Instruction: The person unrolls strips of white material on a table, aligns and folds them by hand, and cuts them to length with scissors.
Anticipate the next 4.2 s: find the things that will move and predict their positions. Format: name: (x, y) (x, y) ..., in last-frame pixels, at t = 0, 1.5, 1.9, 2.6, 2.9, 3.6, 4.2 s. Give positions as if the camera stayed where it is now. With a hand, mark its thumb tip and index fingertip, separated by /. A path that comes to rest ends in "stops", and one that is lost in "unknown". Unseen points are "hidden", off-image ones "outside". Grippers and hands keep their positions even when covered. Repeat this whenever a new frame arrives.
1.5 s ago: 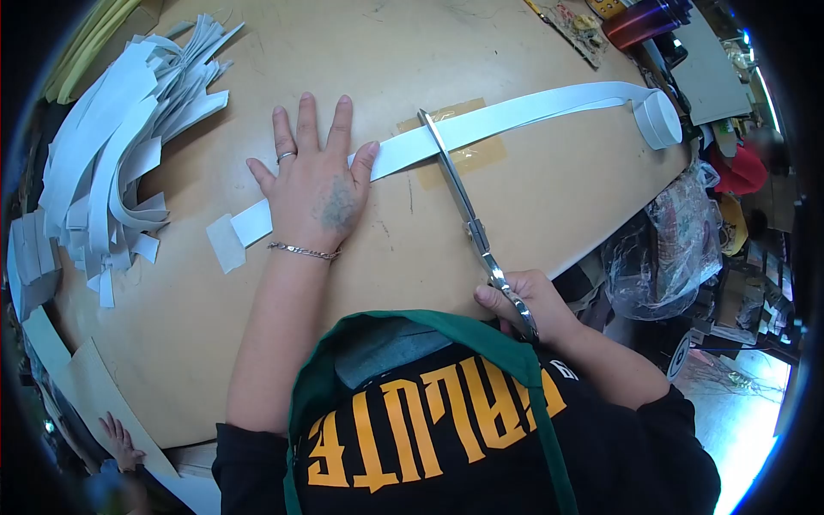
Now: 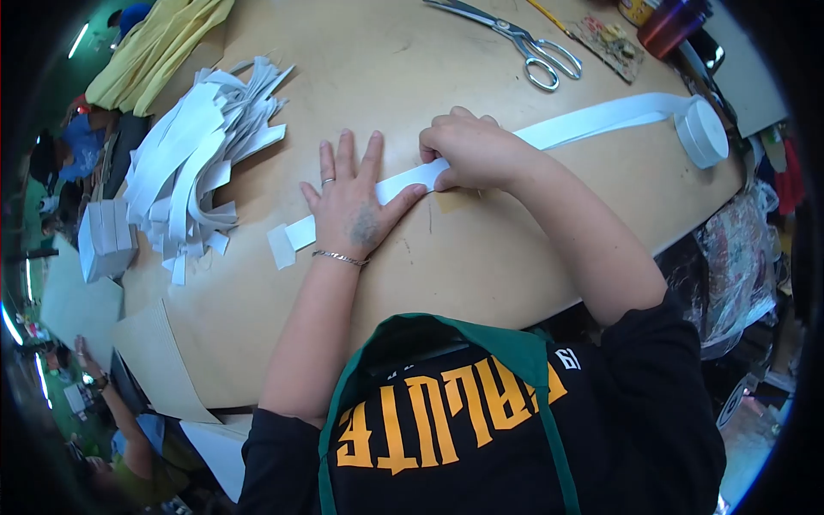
roll of white strip with loose end: (586, 122) (625, 120) (575, 163) (558, 161) (517, 171) (513, 173) (521, 184)
left hand: (419, 193)/(373, 137) (481, 180)/(476, 171) (403, 259)/(396, 256) (365, 259)/(361, 259) (358, 254)/(353, 253) (346, 217)/(350, 229) (319, 238)/(326, 240)
right hand: (448, 187)/(438, 163) (504, 171)/(497, 141) (681, 112)/(695, 81) (707, 162)/(714, 129) (571, 148)/(568, 95) (368, 209)/(377, 207) (388, 230)/(413, 210)

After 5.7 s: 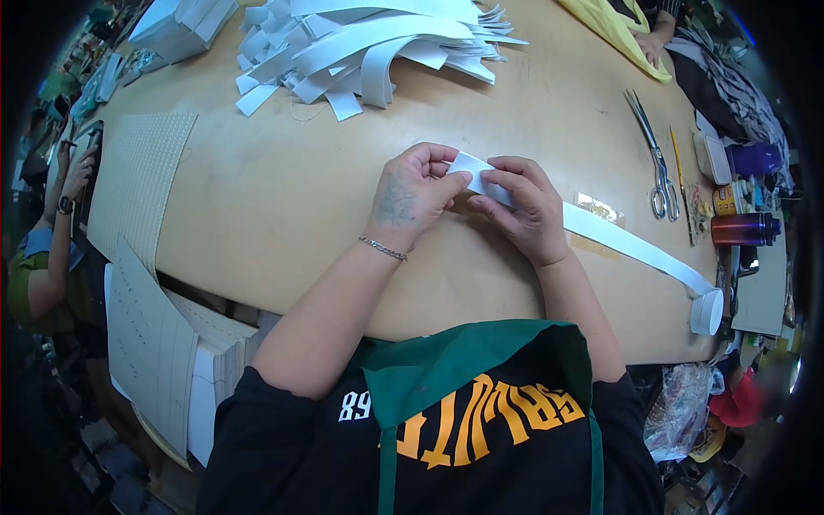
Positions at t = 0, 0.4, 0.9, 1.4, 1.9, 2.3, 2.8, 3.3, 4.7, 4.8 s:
roll of white strip with loose end: (599, 229) (597, 229) (596, 226) (597, 225) (596, 223) (593, 222) (594, 221) (624, 237) stops
left hand: (469, 174)/(461, 157) (465, 171)/(455, 162) (436, 186)/(429, 173) (437, 185)/(448, 175) (436, 184)/(446, 173) (437, 185)/(444, 174) (454, 193)/(466, 184) (457, 193)/(475, 182) (557, 187)/(563, 156) (564, 194)/(572, 159)
right hand: (480, 201)/(486, 177) (479, 195)/(479, 180) (474, 191)/(473, 180) (478, 195)/(465, 175) (472, 190)/(461, 171) (470, 188)/(461, 171) (474, 192)/(460, 172) (567, 225)/(573, 208) (542, 255)/(565, 218) (542, 255)/(564, 218)

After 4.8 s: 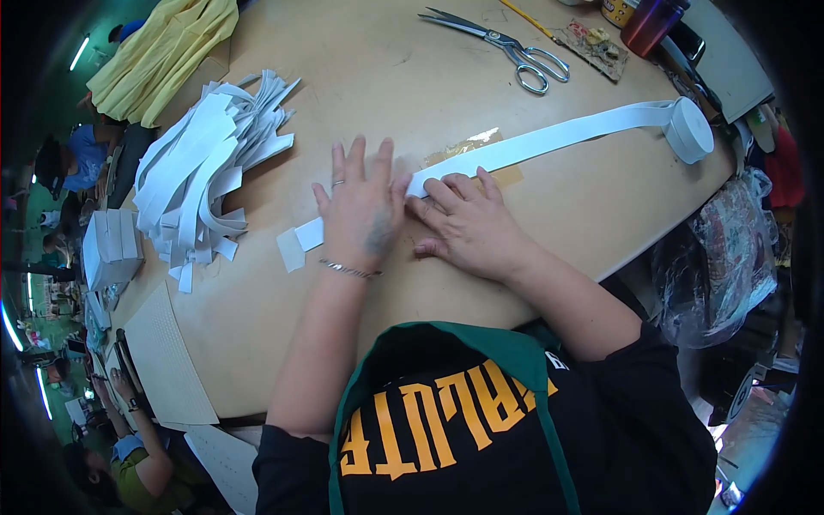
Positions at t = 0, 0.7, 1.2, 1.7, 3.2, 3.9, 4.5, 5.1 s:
large metal scissors: (510, 46) (506, 44) (550, 101) (515, 301) (489, 252) (495, 251) (552, 64) (519, 52)
roll of white strip with loose end: (515, 149) (515, 149) (515, 149) (515, 149) (515, 149) (515, 149) (515, 149) (575, 131)
right hand: (416, 247)/(417, 197) (532, 77)/(541, 68) (549, 147)/(556, 159) (536, 344)/(543, 365) (486, 301)/(504, 327) (489, 297)/(497, 322) (547, 106)/(573, 120) (447, 181)/(442, 161)

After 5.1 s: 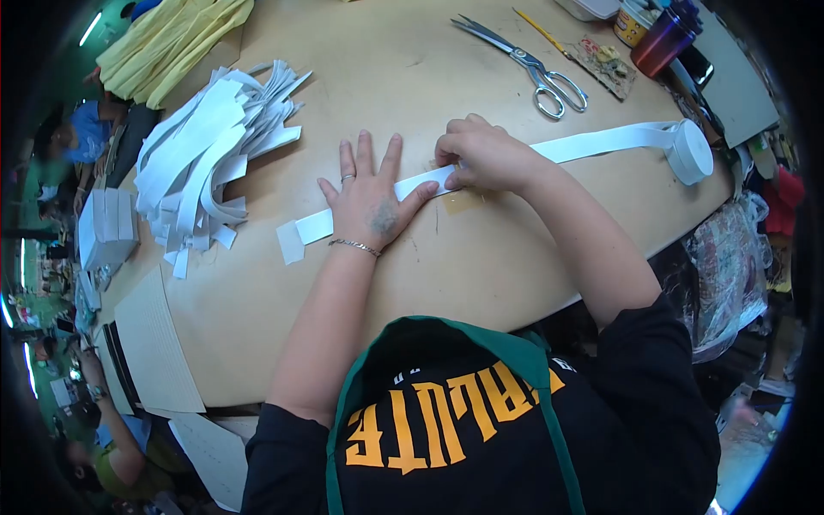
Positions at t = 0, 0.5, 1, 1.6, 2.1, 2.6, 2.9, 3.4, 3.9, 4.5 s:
roll of white strip with loose end: (579, 145) (566, 152) (584, 147) (599, 145) (550, 178) (537, 185) (519, 164) (489, 199) (484, 198) (467, 206)
short white strip piece: (399, 192) (358, 210) (223, 206) hidden hidden hidden hidden hidden hidden hidden
right hand: (451, 186)/(448, 166) (450, 183)/(444, 166) (497, 183)/(483, 145) (496, 179)/(496, 162) (655, 150)/(663, 113) (666, 153)/(679, 123) (670, 153)/(681, 114) (354, 229)/(363, 225) (359, 223)/(365, 221) (328, 229)/(329, 218)

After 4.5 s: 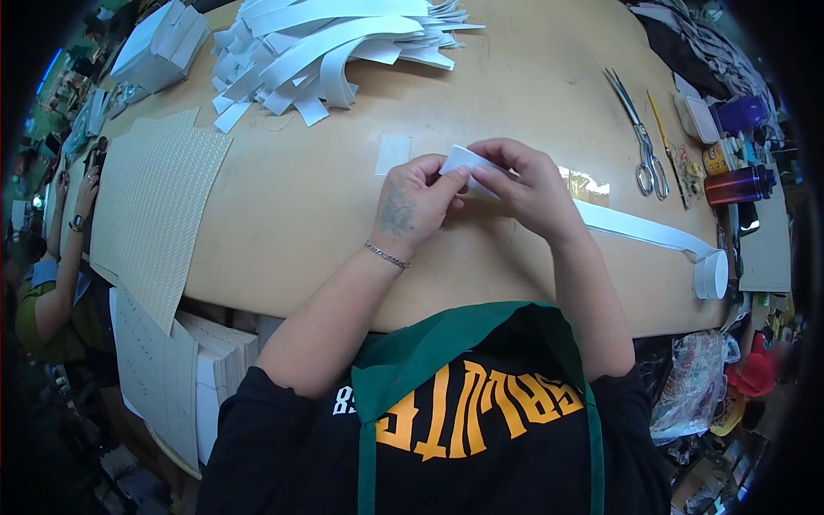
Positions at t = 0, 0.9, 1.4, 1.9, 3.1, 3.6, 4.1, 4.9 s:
roll of white strip with loose end: (603, 220) (577, 199) (571, 193) (565, 189) stops
left hand: (462, 168)/(466, 174) (431, 158)/(424, 170) (402, 174)/(403, 164) (407, 173)/(401, 152) (399, 171)/(399, 166) (401, 174)/(399, 170) (398, 171)/(401, 161) (407, 182)/(415, 166)
right hand: (475, 166)/(472, 157) (441, 178)/(443, 158) (441, 172)/(441, 160) (438, 174)/(434, 160) (437, 169)/(432, 157) (435, 169)/(430, 160) (434, 172)/(423, 160) (435, 175)/(425, 158)

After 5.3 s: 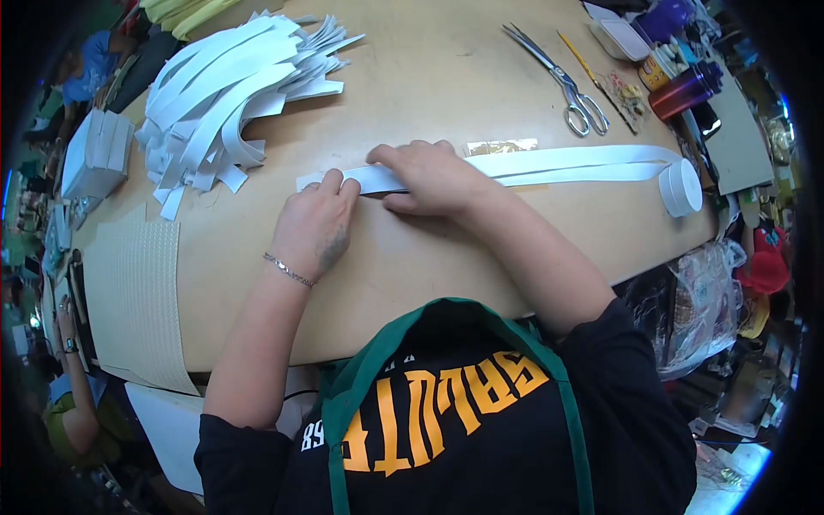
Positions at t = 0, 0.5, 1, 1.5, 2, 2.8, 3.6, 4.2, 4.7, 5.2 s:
large metal scissors: (564, 81) (564, 81) (564, 81) (564, 81) (564, 81) (564, 81) (592, 133) (535, 300) (525, 284) (521, 266)
roll of white strip with loose end: (521, 166) (506, 160) (530, 156) (535, 161) stops
left hand: (339, 207)/(342, 200) (345, 215)/(383, 176) (350, 220)/(395, 180) (436, 150)/(443, 114) (457, 160)/(431, 113) (466, 170)/(431, 111) unknown
right hand: (394, 201)/(375, 164) (506, 168)/(497, 153) (448, 206)/(458, 177) (433, 220)/(456, 170) (450, 221)/(466, 188) (537, 144)/(544, 126) (588, 156)/(593, 169) (544, 346)/(542, 364) (537, 327)/(525, 345) (537, 297)/(525, 334)

